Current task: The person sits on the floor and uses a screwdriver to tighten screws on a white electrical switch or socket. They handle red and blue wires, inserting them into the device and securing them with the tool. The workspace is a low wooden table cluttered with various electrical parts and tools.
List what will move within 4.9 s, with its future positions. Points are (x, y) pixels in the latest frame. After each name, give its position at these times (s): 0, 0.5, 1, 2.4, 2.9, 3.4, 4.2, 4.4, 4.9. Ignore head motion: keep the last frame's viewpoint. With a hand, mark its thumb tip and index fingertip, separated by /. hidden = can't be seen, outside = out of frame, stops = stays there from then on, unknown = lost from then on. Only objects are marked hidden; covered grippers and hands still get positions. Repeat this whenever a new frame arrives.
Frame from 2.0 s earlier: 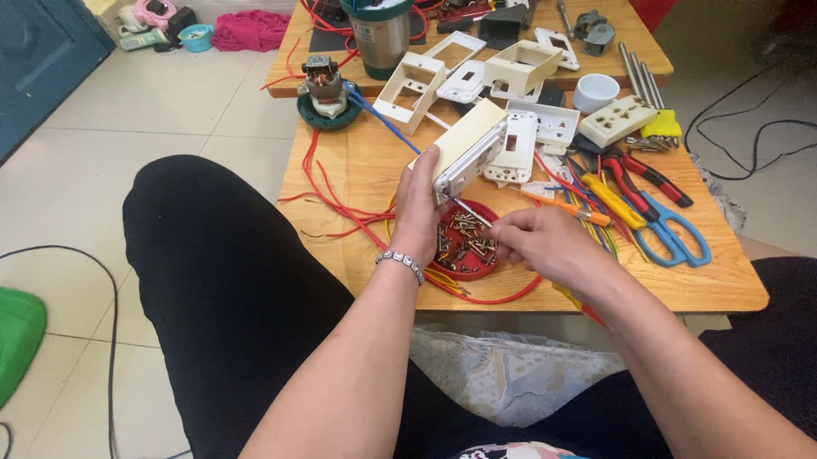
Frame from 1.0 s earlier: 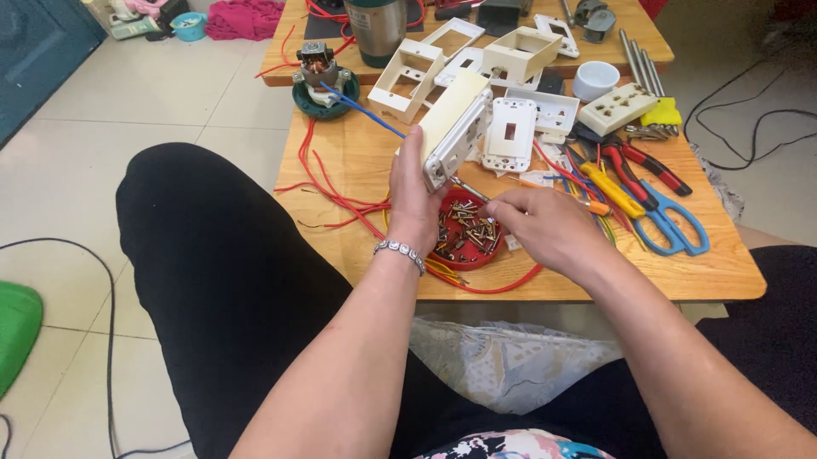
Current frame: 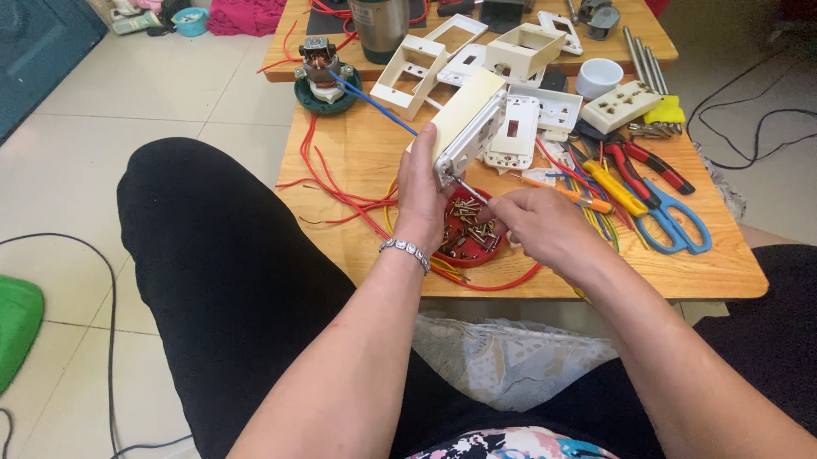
white switch socket box with blue wires: (468, 125) (467, 130) (470, 126) (496, 139) (511, 149) (515, 157) stops
yellow and red screwdriver: (477, 195) (478, 175) (474, 191) (564, 297) (548, 327) (549, 334) (558, 336) stops
left hand: (432, 119)/(439, 137) (435, 123)/(441, 140) (434, 119)/(442, 137) (463, 135)/(464, 151) (473, 137)/(473, 157) (467, 136)/(476, 155) (477, 136)/(483, 154) stops
right hand: (494, 206)/(488, 224) (483, 192)/(487, 220) (487, 210)/(484, 220) (489, 215)/(485, 228) (485, 225)/(486, 228) (479, 224)/(487, 231) (483, 218)/(487, 224) (488, 209)/(476, 222) (483, 219)/(483, 226)

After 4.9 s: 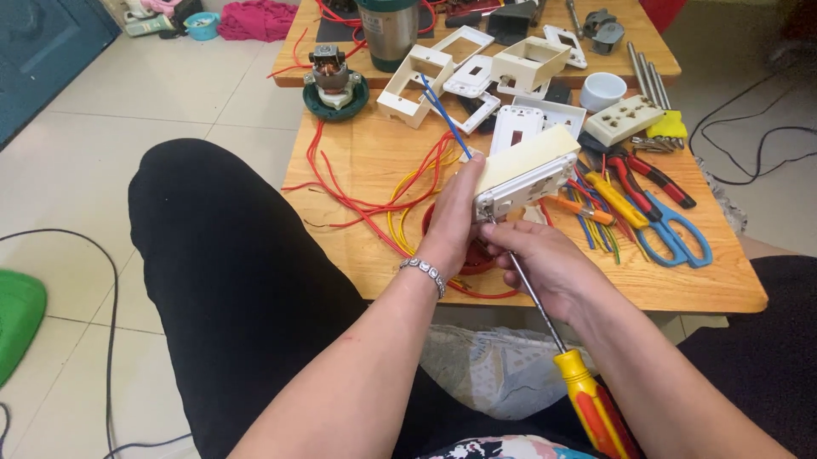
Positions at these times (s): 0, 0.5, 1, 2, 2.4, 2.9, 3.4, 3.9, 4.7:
right hand: (487, 229)/(486, 236) (483, 233)/(488, 236) (491, 215)/(486, 230) (487, 215)/(508, 229) (492, 209)/(504, 221) (490, 214)/(499, 223) (488, 207)/(486, 220) (492, 216)/(500, 224) (500, 208)/(492, 221)

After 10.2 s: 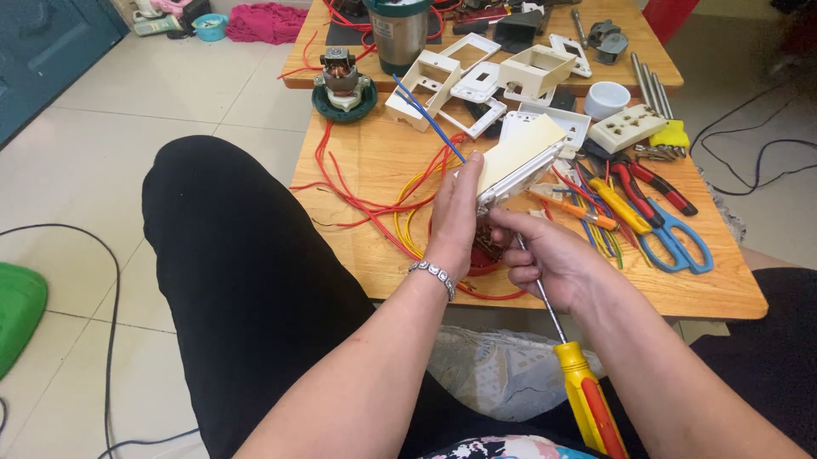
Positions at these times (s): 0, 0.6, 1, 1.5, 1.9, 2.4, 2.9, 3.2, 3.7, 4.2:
white switch socket box with blue wires: (521, 159) (524, 158) (520, 156) (520, 154) (480, 140) (450, 134) (488, 156) (502, 175) (509, 183) (495, 155)
left hand: (486, 152)/(488, 171) (489, 150)/(491, 168) (486, 149)/(489, 170) (484, 146)/(486, 167) (449, 131)/(453, 147) (407, 126)/(426, 136) (453, 126)/(441, 149) (465, 128)/(463, 142) (481, 147)/(463, 139) (500, 159)/(445, 138)
right hand: (493, 211)/(493, 228) (489, 216)/(493, 223) (494, 205)/(487, 218) (490, 207)/(487, 219) (507, 227)/(514, 228) (508, 227)/(506, 225) (522, 230)/(514, 234) (543, 221)/(531, 225) (554, 219)/(558, 208) (528, 216)/(545, 192)

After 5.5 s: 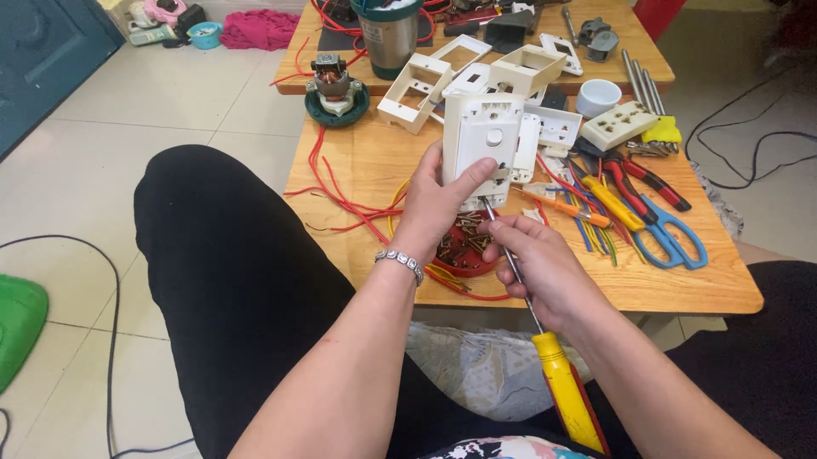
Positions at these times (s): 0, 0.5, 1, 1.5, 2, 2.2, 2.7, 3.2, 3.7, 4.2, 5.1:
white switch socket box with blue wires: (483, 148) (508, 149) (515, 160) (514, 167) (477, 140) (449, 134) (407, 134) (390, 133) (388, 133) (392, 129) (406, 126)
yellow and red screwdriver: (540, 329) (544, 332) (545, 335) (552, 339) (538, 306) (529, 281) (522, 270) (513, 261) (498, 239) (509, 263) (507, 264)
left hand: (498, 160)/(466, 138) (520, 188)/(489, 146) (525, 203)/(497, 160) (519, 208)/(489, 172) (487, 172)/(457, 146) (462, 162)/(432, 145) (426, 142)/(401, 141) (399, 131)/(385, 142) (409, 136)/(388, 145) (413, 137)/(391, 140) (420, 155)/(402, 137)
right hand: (496, 224)/(487, 226) (505, 222)/(483, 226) (495, 225)/(492, 235) (499, 235)/(489, 250) (501, 254)/(498, 271) (484, 260)/(473, 243) (495, 245)/(482, 230) (498, 258)/(487, 221) (485, 262)/(510, 220) (522, 290)/(522, 267) (543, 262)/(484, 273)

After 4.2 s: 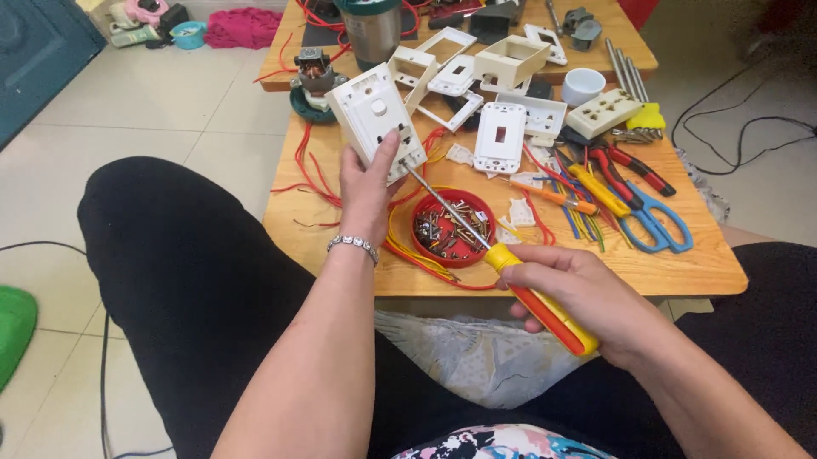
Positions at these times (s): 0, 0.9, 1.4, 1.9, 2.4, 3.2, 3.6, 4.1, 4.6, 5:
white switch socket box with blue wires: (377, 124) (390, 120) (393, 121) (386, 119) (388, 122) (409, 130) (421, 132) (428, 131) (441, 129) (456, 139)
yellow and red screwdriver: (495, 254) (493, 254) (506, 246) (499, 252) (500, 253) (510, 261) (509, 277) (515, 280) (529, 287) (537, 297)
left hand: (397, 130)/(376, 135) (405, 149)/(387, 131) (417, 148)/(388, 135) (411, 141)/(382, 132) (413, 145)/(386, 145) (430, 153)/(398, 149) (443, 157)/(408, 150) (448, 159)/(413, 152) (457, 160)/(425, 150) (468, 175)/(436, 161)
right hand: (508, 279)/(509, 257) (528, 251)/(470, 264) (505, 264)/(512, 237) (501, 283)/(515, 254) (499, 292)/(508, 248) (491, 274)/(497, 258) (491, 261)/(490, 269) (483, 253)/(484, 260) (481, 249)/(486, 250) (481, 250)/(485, 249)

